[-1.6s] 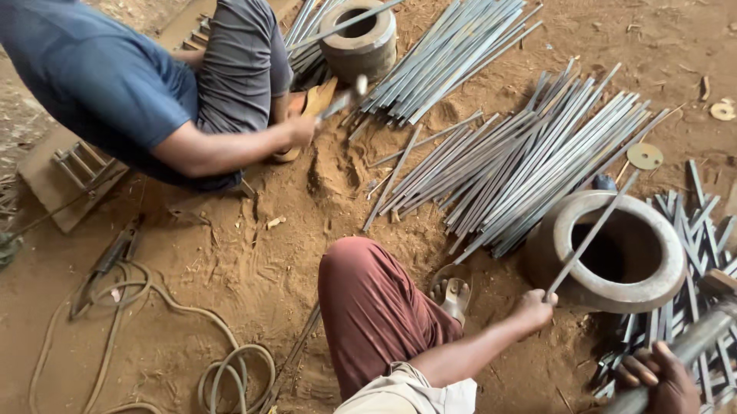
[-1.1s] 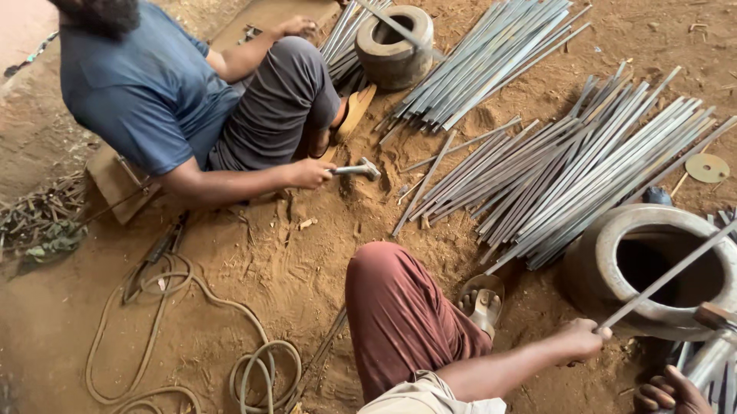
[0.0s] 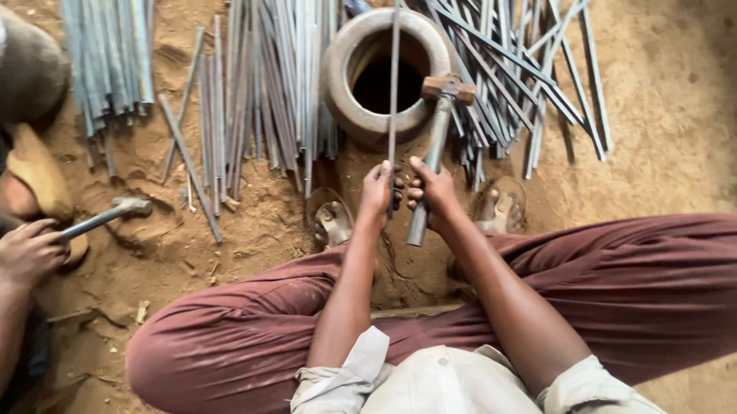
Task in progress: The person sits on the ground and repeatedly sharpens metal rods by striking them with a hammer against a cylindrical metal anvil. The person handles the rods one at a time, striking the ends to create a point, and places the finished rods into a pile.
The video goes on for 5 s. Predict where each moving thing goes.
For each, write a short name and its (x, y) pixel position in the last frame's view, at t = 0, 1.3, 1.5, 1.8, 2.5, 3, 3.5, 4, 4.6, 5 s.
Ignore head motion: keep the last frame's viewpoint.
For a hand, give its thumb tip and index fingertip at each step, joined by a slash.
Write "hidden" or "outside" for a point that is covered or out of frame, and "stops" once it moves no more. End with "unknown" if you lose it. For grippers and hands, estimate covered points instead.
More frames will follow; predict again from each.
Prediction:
metal-handled hammer with rusty head: (435, 149) (440, 147) (441, 148) (441, 150) (479, 93) (460, 118) (446, 122) (446, 125) (443, 129) (421, 134)
square steel rod: (394, 103) (399, 114) (400, 115) (401, 116) (406, 104) (407, 108) (398, 107) (400, 106) (395, 104) (401, 89)
left hand: (386, 163)/(399, 171) (397, 149)/(404, 161) (401, 152)/(404, 162) (404, 154)/(404, 165) (398, 176)/(398, 182) (404, 176)/(404, 186) (390, 153)/(412, 150) (392, 149)/(406, 149) (395, 146)/(402, 156) (409, 134)/(423, 145)
right hand: (414, 160)/(422, 169) (420, 159)/(427, 166) (420, 161)/(426, 167) (420, 162)/(426, 169) (454, 121)/(455, 113) (455, 125)/(467, 125) (440, 145)/(446, 144) (437, 138)/(446, 141) (433, 149)/(444, 149) (420, 159)/(436, 154)

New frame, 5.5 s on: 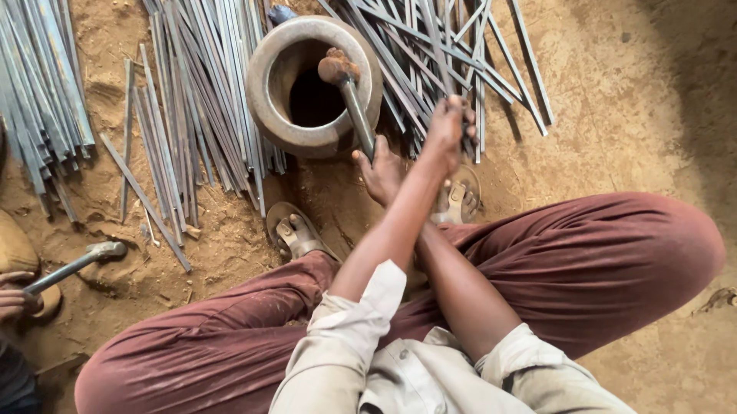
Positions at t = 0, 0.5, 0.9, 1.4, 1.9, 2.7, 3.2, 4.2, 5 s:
metal-handled hammer with rusty head: (360, 127) (354, 132) (359, 129) (352, 133) (355, 131) (347, 143) (350, 134) (347, 131) (341, 121)
square steel rod: hidden hidden hidden hidden (249, 107) (283, 101) (271, 110) (275, 112) (323, 136)
left hand: (456, 98)/(464, 104) (225, 138)/(220, 140) (250, 179)/(245, 184) (282, 179)/(264, 180) (265, 172)/(265, 176) (300, 180)/(306, 182) (288, 165)/(312, 155) (282, 146)/(310, 140) (354, 208)/(349, 207)
right hand: (357, 153)/(373, 147) (349, 153)/(368, 149) (352, 152)/(366, 152) (341, 156)/(354, 154) (344, 153)/(354, 154) (335, 157)/(347, 162) (342, 160)/(346, 152) (341, 156)/(341, 148) (324, 139)/(341, 140)

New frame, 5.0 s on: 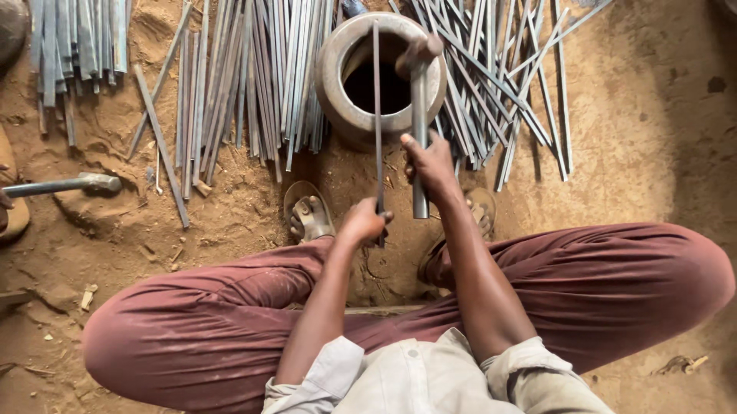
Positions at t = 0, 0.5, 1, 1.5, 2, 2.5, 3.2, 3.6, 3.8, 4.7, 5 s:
metal-handled hammer with rusty head: (420, 121) (398, 54) (441, 88) (436, 95) (435, 99) (434, 95) (436, 96) (435, 89) (435, 87) (447, 100) (443, 95)
square steel rod: (378, 132) (376, 128) (387, 123) (388, 110) (395, 106) (403, 109) (404, 112) (388, 119) (387, 119) (393, 114) (393, 105)
left hand: (389, 210)/(381, 208) (389, 209)/(380, 216) (398, 190)/(408, 173) (378, 144)/(419, 136) (383, 132)/(414, 142) (402, 137)/(424, 147) (402, 135)/(427, 146) (405, 184)/(390, 200) (400, 186)/(388, 196) (395, 175)/(396, 190) (380, 144)/(398, 164)
right hand: (402, 132)/(409, 139) (399, 62)/(403, 75) (432, 93)/(431, 108) (424, 103)/(428, 105) (423, 105)/(430, 106) (423, 103)/(429, 101) (424, 102)/(431, 99) (423, 99)/(430, 101) (424, 93)/(429, 95) (448, 103)/(442, 117) (441, 107)/(441, 118)

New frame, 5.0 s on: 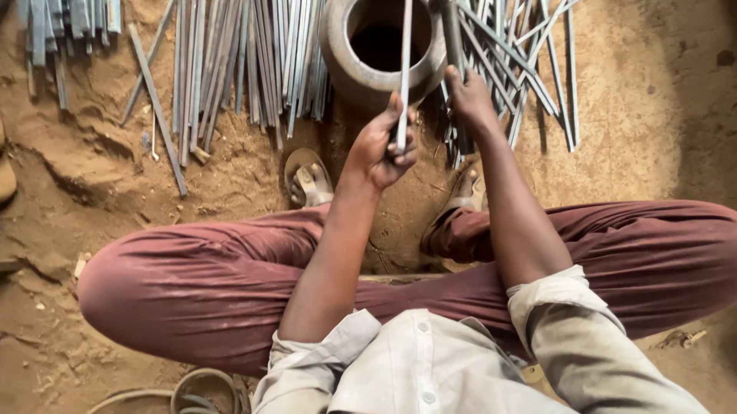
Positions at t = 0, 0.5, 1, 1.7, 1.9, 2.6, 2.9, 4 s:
metal-handled hammer with rusty head: (454, 52) (455, 50) (453, 51) (458, 16) outside (465, 30) (469, 58) (467, 68)
square steel rod: (405, 52) (419, 29) (406, 58) (374, 43) (373, 49) (380, 45) (403, 63) (410, 67)
left hand: (391, 95)/(409, 115) (417, 54)/(442, 72) (410, 105)/(416, 126) (337, 119)/(334, 134) (332, 123)/(330, 137) (375, 119)/(379, 124) (402, 97)/(417, 92) (403, 86)/(429, 72)
right hand: (452, 64)/(450, 78) (451, 67)/(449, 77) (450, 65)/(449, 78) (447, 30)/(447, 45) outside/(459, 7) (457, 76)/(468, 51) (455, 86)/(465, 77) (453, 87)/(455, 80)

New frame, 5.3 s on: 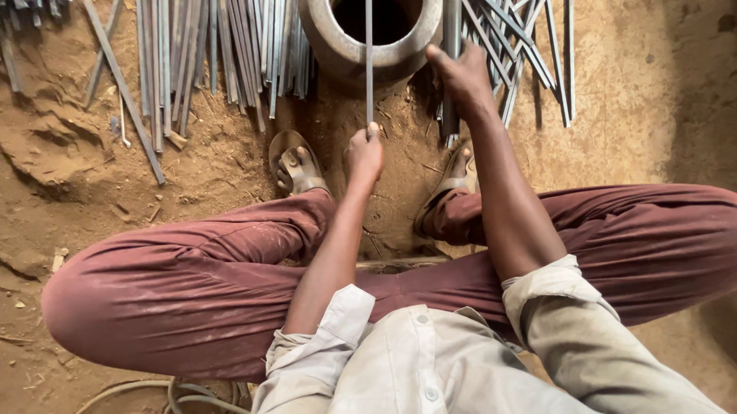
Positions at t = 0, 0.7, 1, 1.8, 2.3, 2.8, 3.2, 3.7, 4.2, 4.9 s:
metal-handled hammer with rusty head: (451, 40) (462, 8) (456, 24) (446, 32) (446, 35) (447, 37) (445, 37) (445, 39) stops
square steel rod: (370, 44) (373, 48) (383, 60) (396, 48) (404, 43) (410, 46) (414, 51) (413, 53) (408, 54) (409, 58)
left hand: (374, 127)/(376, 139) (373, 125)/(379, 142) (380, 114)/(395, 115) (389, 82)/(408, 65) (400, 84)/(414, 52) (403, 84)/(421, 57) (411, 91)/(420, 63) (414, 94)/(422, 69) (411, 95)/(408, 69) (424, 92)/(410, 78)
right hand: (429, 49)/(456, 38) outside/(441, 6) (445, 31)/(446, 43) (441, 37)/(445, 48) (439, 37)/(442, 49) (440, 39)/(439, 51) (439, 39)/(441, 48) (437, 41)/(440, 51) (437, 42)/(441, 49) (436, 42)/(442, 42)

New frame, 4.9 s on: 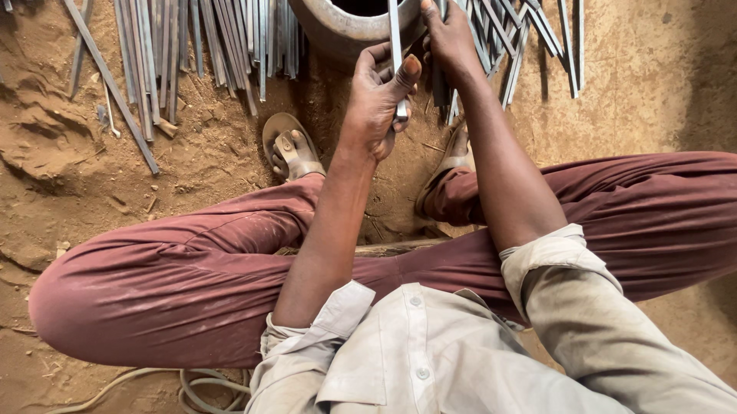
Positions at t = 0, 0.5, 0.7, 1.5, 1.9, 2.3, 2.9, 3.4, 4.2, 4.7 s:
square steel rod: (394, 25) (407, 37) (401, 44) (435, 52) (432, 52) (436, 54) (435, 59) stops
left hand: (410, 64)/(398, 48) (392, 54)/(415, 43) (391, 55)/(419, 40) (409, 43)/(434, 44) (402, 40)/(421, 43) (415, 46)/(432, 50) (411, 42)/(429, 43) (417, 48)/(434, 49) (412, 49)/(449, 40) (413, 51)/(442, 60)
right hand: (427, 4)/(435, 5) (427, 10)/(430, 20) (428, 13)/(427, 29) (428, 18)/(428, 36) (429, 19)/(429, 37) (429, 20)/(429, 37) (430, 23)/(430, 39) stops

